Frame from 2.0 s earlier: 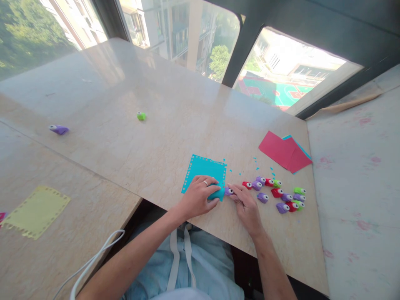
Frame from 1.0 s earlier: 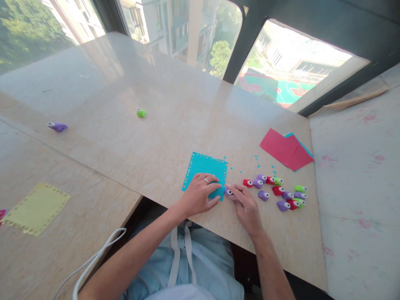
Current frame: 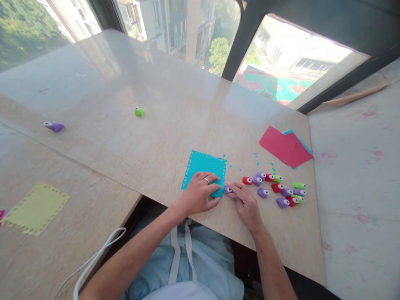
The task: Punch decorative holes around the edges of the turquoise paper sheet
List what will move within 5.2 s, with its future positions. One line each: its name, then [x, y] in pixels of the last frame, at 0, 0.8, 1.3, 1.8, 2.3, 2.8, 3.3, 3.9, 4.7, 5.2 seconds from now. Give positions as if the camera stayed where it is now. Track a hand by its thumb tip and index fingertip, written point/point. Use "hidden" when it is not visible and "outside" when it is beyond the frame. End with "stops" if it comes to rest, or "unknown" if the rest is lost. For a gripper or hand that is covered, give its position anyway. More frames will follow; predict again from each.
purple craft punch: [227, 190] [225, 188] [224, 187] [224, 188] [224, 188] [223, 187] [224, 188] [224, 186] [225, 187] [242, 193]
left hand: [219, 197]/[221, 191] [221, 198]/[220, 194] [220, 196]/[219, 194] [219, 194]/[220, 194] [219, 193]/[220, 194] [219, 194]/[219, 194] [219, 193]/[219, 194] [215, 191]/[216, 193] stops
right hand: [234, 193]/[226, 184] [228, 192]/[225, 184] [229, 188]/[227, 183] [223, 186]/[227, 189] [222, 186]/[225, 189] [218, 187]/[230, 188] [221, 190]/[228, 190] [219, 190]/[228, 190] [223, 193]/[220, 186] [242, 195]/[239, 189]

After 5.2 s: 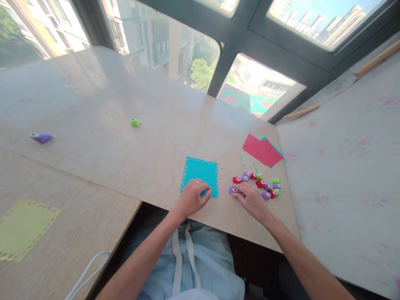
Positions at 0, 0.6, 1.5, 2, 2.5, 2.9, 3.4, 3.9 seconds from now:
green craft punch: [135, 122] [135, 122] [134, 124] [186, 150] [222, 186] [221, 192] stops
left hand: [210, 191]/[210, 193] [211, 190]/[211, 192] [138, 126]/[135, 121] [189, 153]/[187, 145] [222, 190]/[227, 179] [216, 195]/[223, 185] [212, 198]/[216, 187] [212, 190]/[213, 185]
right hand: [234, 193]/[230, 188] [223, 196]/[218, 191] [219, 197]/[216, 195] [220, 193]/[216, 194] [225, 194]/[224, 184] [223, 196]/[221, 189] stops

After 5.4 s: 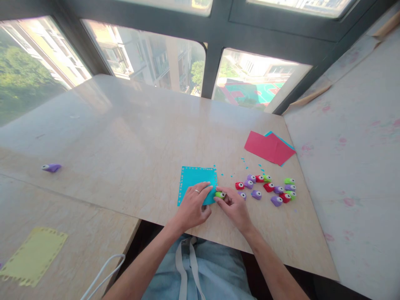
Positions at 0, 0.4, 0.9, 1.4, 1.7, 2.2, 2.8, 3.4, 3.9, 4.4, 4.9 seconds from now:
left hand: [206, 205]/[213, 188] [208, 205]/[213, 194] [211, 206]/[214, 200] [212, 206]/[214, 203] [212, 206]/[213, 206] [212, 205]/[213, 208] [212, 206]/[214, 205] stops
right hand: [216, 197]/[215, 189] [220, 198]/[219, 191] [221, 200]/[219, 192] [222, 198]/[220, 194] [222, 198]/[220, 195] [222, 198]/[221, 195] [221, 199]/[220, 196] stops

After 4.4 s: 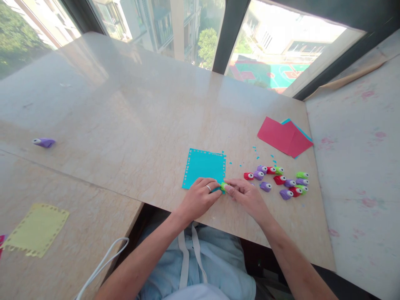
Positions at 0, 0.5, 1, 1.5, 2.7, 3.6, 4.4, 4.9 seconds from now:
green craft punch: [224, 187] [224, 187] [220, 186] [220, 186] [222, 186] [226, 189] [239, 177] [248, 173]
left hand: [219, 195]/[220, 193] [221, 196]/[221, 194] [208, 181]/[211, 176] [211, 182]/[211, 178] [207, 183]/[209, 180] [205, 183]/[208, 180] [203, 181]/[204, 173] [203, 181]/[203, 174]
right hand: [225, 186]/[223, 182] [222, 187]/[224, 185] [221, 189]/[225, 186] [222, 188]/[225, 186] [226, 186]/[231, 186] [231, 191]/[227, 184] [239, 179]/[239, 170] [227, 184]/[230, 173]

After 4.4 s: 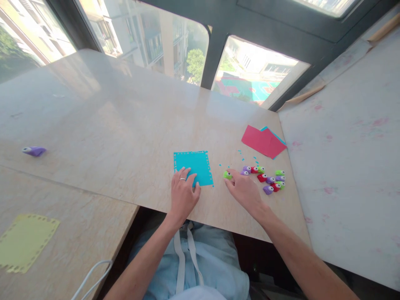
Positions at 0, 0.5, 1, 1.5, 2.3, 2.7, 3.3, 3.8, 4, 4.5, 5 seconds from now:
green craft punch: [227, 175] [234, 171] stops
purple craft punch: [35, 152] [35, 152] [35, 152] [35, 152] [37, 150] [105, 165] [208, 187] [213, 194] [217, 190] [223, 188] [222, 183]
left hand: [196, 182]/[197, 175] [196, 183]/[196, 176] [195, 184]/[197, 176] [180, 172]/[175, 159] [45, 154]/[31, 158] unknown
right hand: [228, 179]/[228, 171] [218, 184]/[220, 175] [224, 179]/[225, 173] [225, 182]/[223, 180] [226, 181]/[223, 180] [226, 180]/[222, 180] [221, 187]/[216, 185] [212, 194]/[207, 188] [218, 190]/[213, 187] [227, 184]/[222, 185] [224, 180]/[220, 178]

